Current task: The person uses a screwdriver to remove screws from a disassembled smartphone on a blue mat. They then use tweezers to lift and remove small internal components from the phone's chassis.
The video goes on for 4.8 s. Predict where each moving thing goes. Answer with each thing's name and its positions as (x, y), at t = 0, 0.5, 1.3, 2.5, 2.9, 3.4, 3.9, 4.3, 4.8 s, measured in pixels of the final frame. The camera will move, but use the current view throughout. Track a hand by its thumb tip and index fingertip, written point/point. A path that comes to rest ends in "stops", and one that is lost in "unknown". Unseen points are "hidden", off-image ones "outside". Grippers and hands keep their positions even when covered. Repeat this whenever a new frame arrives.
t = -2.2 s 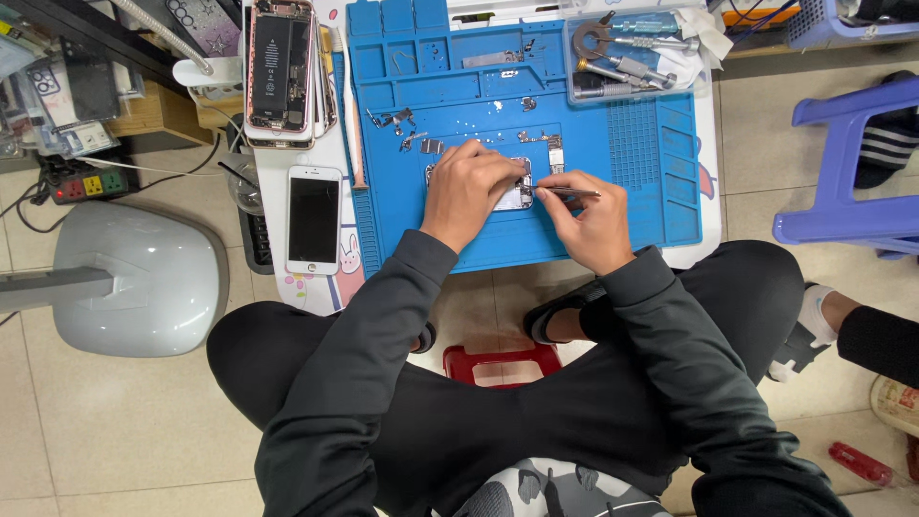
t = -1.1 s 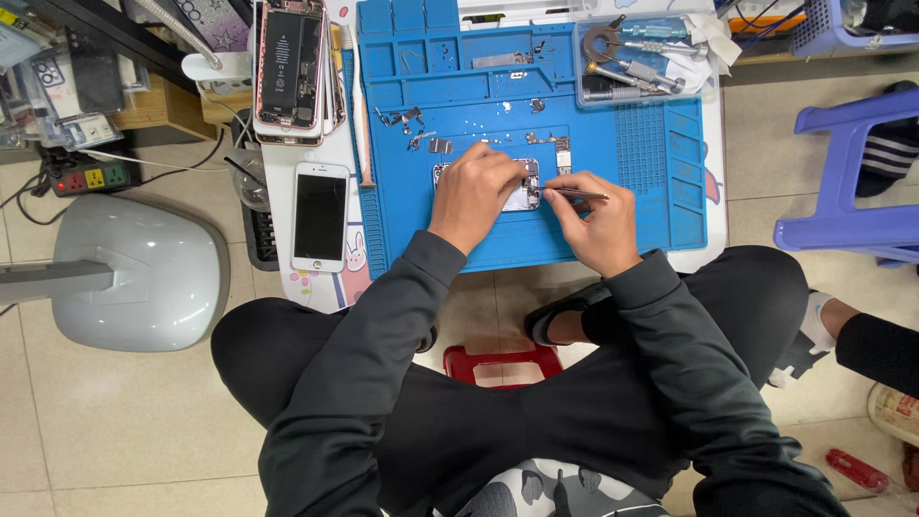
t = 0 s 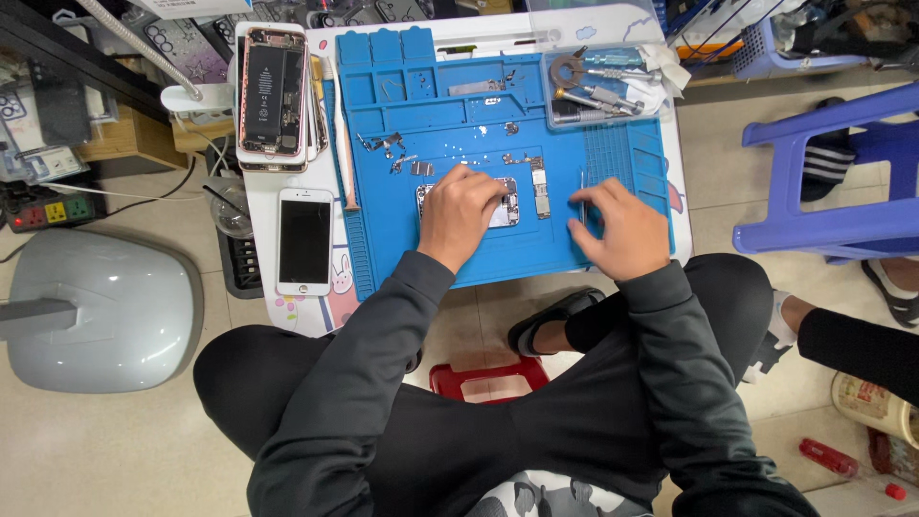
silver precision screwdriver: (607, 96) (607, 96) (662, 105) (549, 184) (544, 178) (548, 173) (572, 181) (598, 168) (565, 193)
right hand: (575, 220)/(577, 199) (626, 98)/(619, 91) (642, 106)/(651, 100) (527, 190)/(531, 186) (522, 187)/(526, 183) (527, 185)/(530, 179) (547, 182)/(555, 182) (574, 169)/(579, 164) (547, 191)/(562, 177)

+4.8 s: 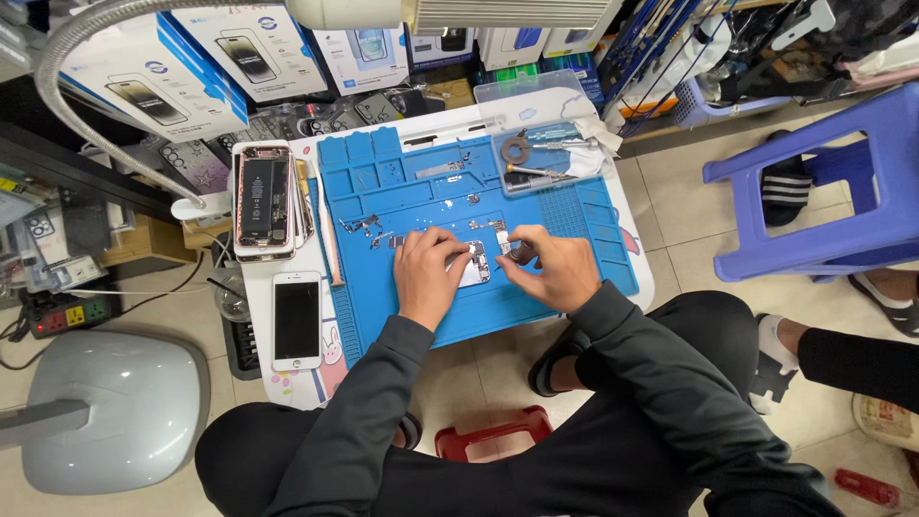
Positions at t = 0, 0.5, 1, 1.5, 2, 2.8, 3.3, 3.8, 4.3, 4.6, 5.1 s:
silver precision screwdriver: (517, 254) (503, 248) (500, 244) (496, 246) (497, 244) (495, 247) (482, 253) (474, 245) stops
right hand: (503, 254)/(512, 241) (495, 254)/(503, 238) (483, 252)/(502, 237) (482, 252)/(496, 241) (481, 251)/(497, 240) (482, 254)/(495, 241) (480, 257)/(487, 248) (469, 248)/(475, 247) (471, 247)/(472, 241) (467, 251)/(474, 242) (477, 250)/(480, 244)

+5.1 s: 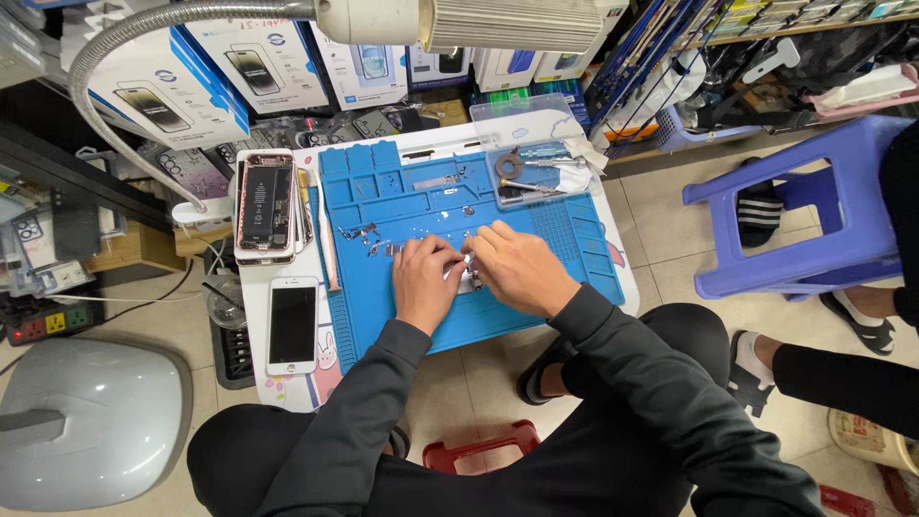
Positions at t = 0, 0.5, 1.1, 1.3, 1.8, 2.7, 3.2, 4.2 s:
silver precision screwdriver: (471, 254) (467, 258) (464, 256) (464, 255) (461, 253) (486, 249) (554, 171) (519, 228)
left hand: (463, 267)/(461, 264) (463, 271)/(458, 268) (456, 265)/(459, 264) (456, 264)/(458, 263) (453, 277)/(452, 270) (452, 278)/(451, 269) (455, 279)/(455, 262) (482, 284)/(469, 258)
right hand: (474, 257)/(476, 252) (467, 257)/(478, 261) (470, 255)/(470, 250) (465, 256)/(469, 251) (468, 254)/(465, 250) (484, 238)/(476, 232) (567, 166)/(563, 165) (513, 222)/(511, 226)

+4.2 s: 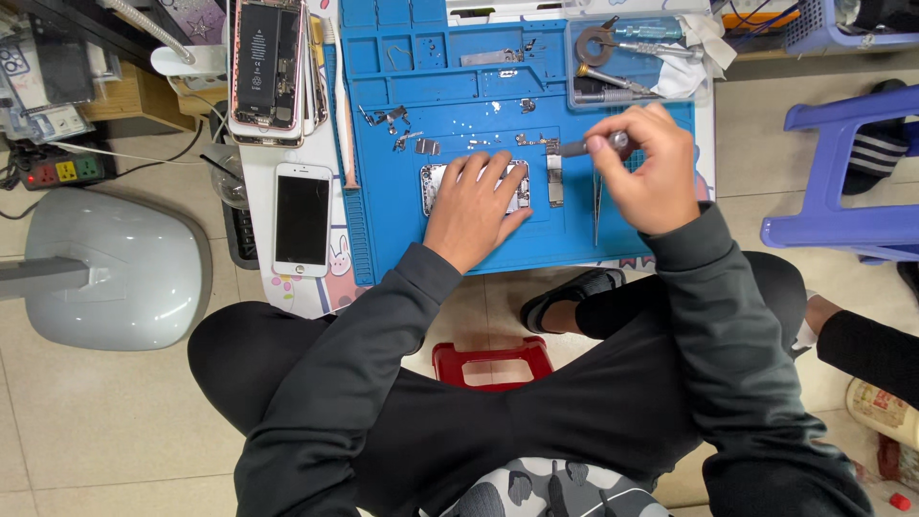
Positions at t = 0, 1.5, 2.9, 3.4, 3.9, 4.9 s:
metal tweezers: (596, 205) (596, 205) (637, 136) (629, 133) (626, 132) (621, 132)
silver precision screwdriver: (599, 144) (640, 76) stops
left hand: (530, 206)/(520, 171) (515, 209)/(504, 172) (504, 214)/(498, 184) (503, 190)/(505, 172) (467, 142)/(465, 145) (471, 182)/(468, 180)
right hand: (593, 133)/(588, 138) (593, 200)/(607, 194) (614, 122)/(611, 134) (607, 118)/(602, 126) stops

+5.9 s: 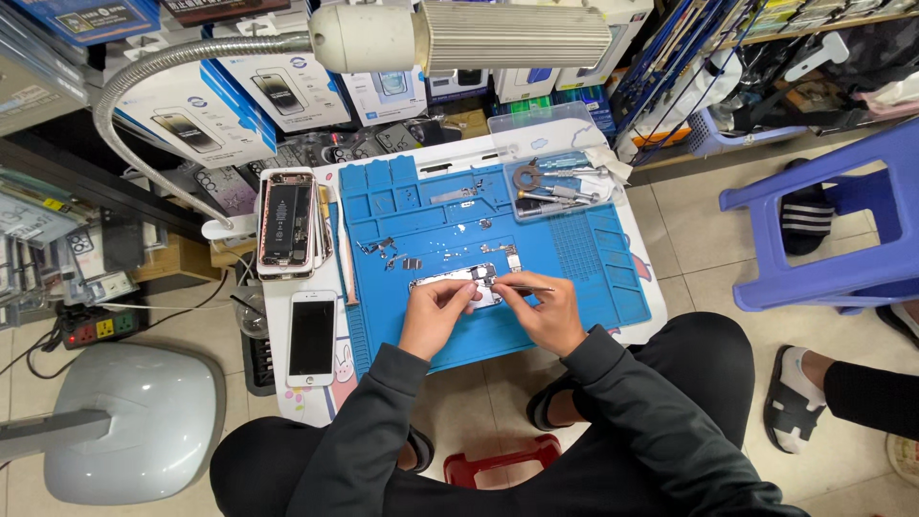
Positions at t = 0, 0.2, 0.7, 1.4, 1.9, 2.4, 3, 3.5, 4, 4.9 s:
metal tweezers: (523, 289) (521, 289) (520, 263) (531, 280) (528, 295) (526, 297) (525, 299) (526, 298) (522, 300) (505, 277)
left hand: (474, 287)/(478, 281) (475, 287)/(478, 282) (470, 282)/(471, 277) (467, 276)/(468, 269) (473, 281)/(473, 274) (475, 282)/(475, 274) (475, 283)/(475, 276) (474, 283)/(475, 276) (476, 283)/(476, 275) (470, 305)/(467, 287)
right hand: (500, 283)/(492, 285) (498, 284)/(490, 285) (497, 257)/(497, 259) (502, 273)/(495, 270) (495, 284)/(488, 284) (493, 289)/(486, 289) (492, 288)/(486, 289) (492, 286)/(488, 288) (490, 287)/(484, 289) (490, 278)/(484, 275)

